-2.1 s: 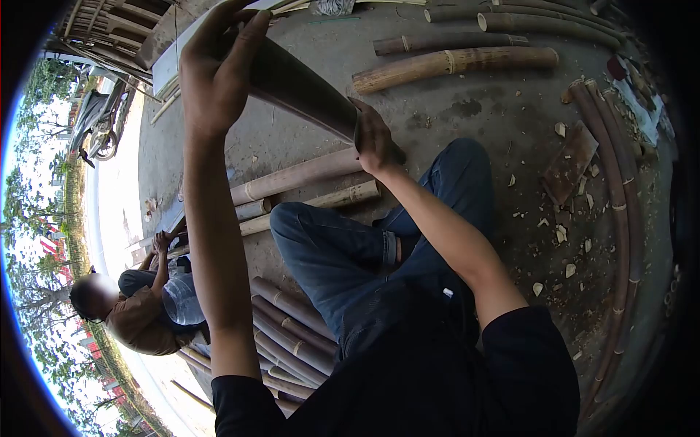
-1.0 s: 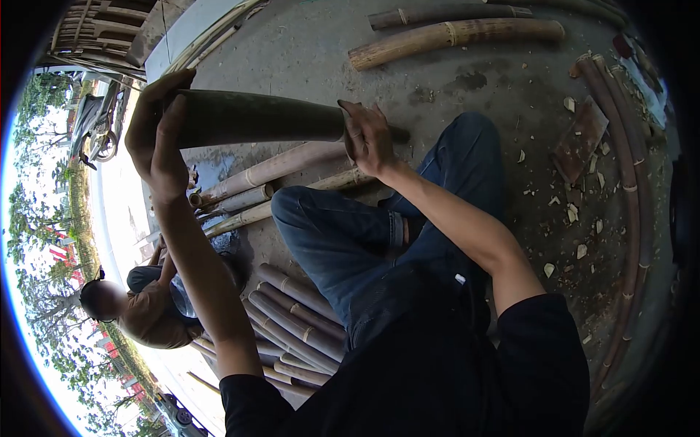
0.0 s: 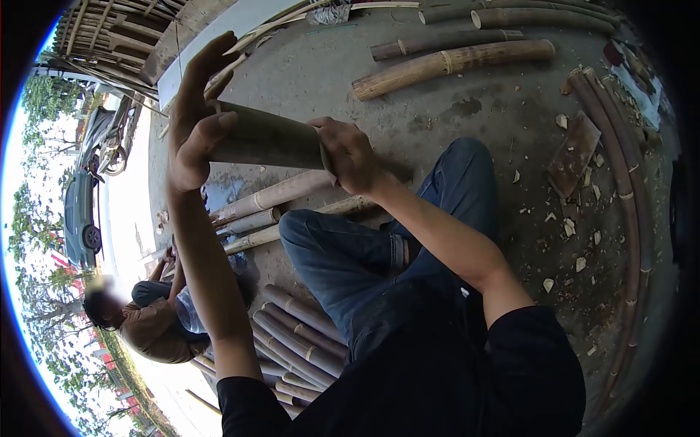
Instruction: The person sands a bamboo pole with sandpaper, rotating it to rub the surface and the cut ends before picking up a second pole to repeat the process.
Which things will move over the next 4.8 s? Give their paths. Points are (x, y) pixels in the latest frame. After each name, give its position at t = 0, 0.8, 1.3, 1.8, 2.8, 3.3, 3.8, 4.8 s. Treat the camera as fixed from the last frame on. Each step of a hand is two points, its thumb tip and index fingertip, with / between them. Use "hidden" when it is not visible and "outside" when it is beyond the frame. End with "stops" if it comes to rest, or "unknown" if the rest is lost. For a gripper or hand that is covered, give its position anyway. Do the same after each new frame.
dark bamboo pole: (287, 143) (289, 136) (300, 132) (295, 138) (305, 126) (301, 123) (310, 109) (299, 116)
piece of sandpaper: (325, 153) (356, 155) (353, 162) (358, 163) (356, 152) (365, 159) (351, 147) (339, 135)
left hand: (225, 120)/(226, 37) (233, 103)/(251, 30) (229, 90)/(248, 41) (212, 92)/(237, 55) (212, 61)/(232, 67) (206, 59)/(212, 72) (226, 33)/(240, 48) (223, 50)/(247, 32)
right hand: (333, 132)/(317, 137) (352, 129)/(336, 141) (358, 151)/(350, 130) (357, 157)/(357, 133) (345, 154)/(360, 125) (359, 157)/(369, 128) (339, 149)/(360, 117) (334, 123)/(329, 108)

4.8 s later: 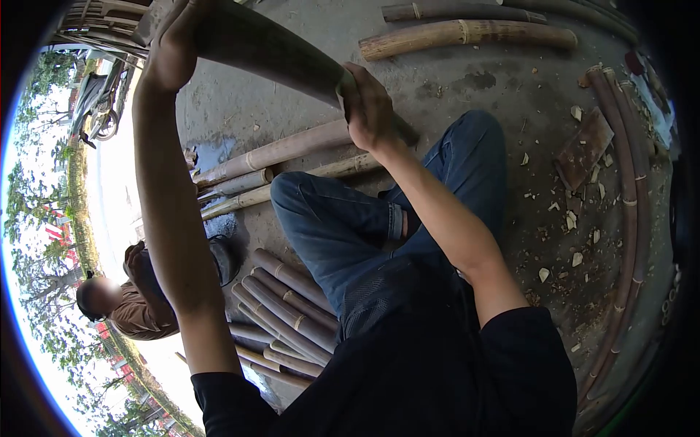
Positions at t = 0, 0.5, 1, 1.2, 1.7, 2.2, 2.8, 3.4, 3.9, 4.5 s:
dark bamboo pole: (301, 66) (246, 52) (300, 92) (298, 83) (303, 76) (284, 81) (303, 91) (304, 104) (278, 136) (270, 162)
piece of sandpaper: (346, 92) (278, 65) (370, 127) (336, 96) (372, 120) (346, 108) (344, 89) (367, 132) (352, 139) (365, 148)
left hand: outside (132, 41)/outside (200, 7)/(225, 24) outside outside outside (192, 8)/outside (205, 59)/(232, 3) (162, 128)/(178, 98) (166, 175)/(175, 152)
right hand: (341, 78)/(335, 62) (255, 75)/(270, 41) (354, 135)/(369, 103) (320, 98)/(326, 74) (371, 100)/(364, 103) (337, 76)/(326, 98) (313, 79)/(301, 101) (364, 105)/(358, 125) (352, 126)/(348, 120) (374, 134)/(375, 131)

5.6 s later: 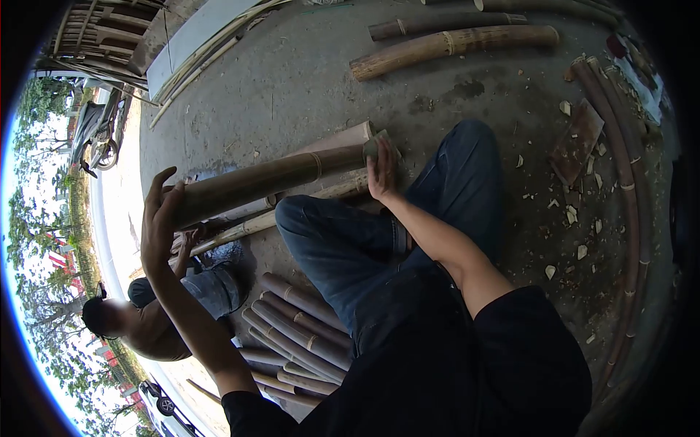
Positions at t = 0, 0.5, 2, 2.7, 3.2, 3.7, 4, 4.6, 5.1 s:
dark bamboo pole: (282, 175) (283, 172) (278, 184) (264, 186) (267, 184) (277, 177) (250, 181) (268, 180) (268, 174)
piece of sandpaper: (373, 147) (364, 147) (349, 149) (303, 168) (346, 149) (369, 141) (269, 173) (302, 155) (344, 142)
left hand: (179, 189)/(174, 167) (186, 212)/(174, 164) (191, 241)/(194, 214) (188, 236)/(195, 208) (184, 226)/(192, 198) (181, 222)/(189, 199) (173, 199)/(188, 189) (185, 221)/(177, 191) (177, 218)/(184, 206)
right hand: (368, 160)/(378, 140) (363, 147)/(365, 140) (351, 151)/(351, 137) (312, 175)/(307, 152) (343, 150)/(341, 136) (360, 140)/(360, 130) (282, 183)/(280, 153) (314, 165)/(311, 142) (355, 146)/(354, 130)

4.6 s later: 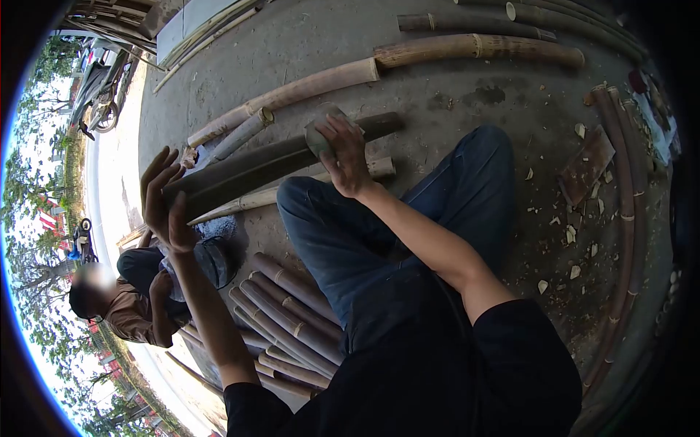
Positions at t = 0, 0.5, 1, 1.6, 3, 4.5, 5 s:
piece of sandpaper: (318, 135) (349, 125) (380, 119) (359, 128) (376, 140) stops
left hand: (185, 195)/(178, 160) (175, 190)/(184, 178) (179, 193)/(187, 178) (184, 205)/(189, 187) (181, 201)/(189, 185) (187, 206)/(191, 187) (185, 198)/(191, 180)
right hand: (329, 148)/(328, 123) (370, 133)/(371, 117) (388, 122)/(388, 113) (373, 127)/(370, 116) (379, 146)/(395, 116) (376, 123)/(375, 118) (364, 115)/(371, 116)

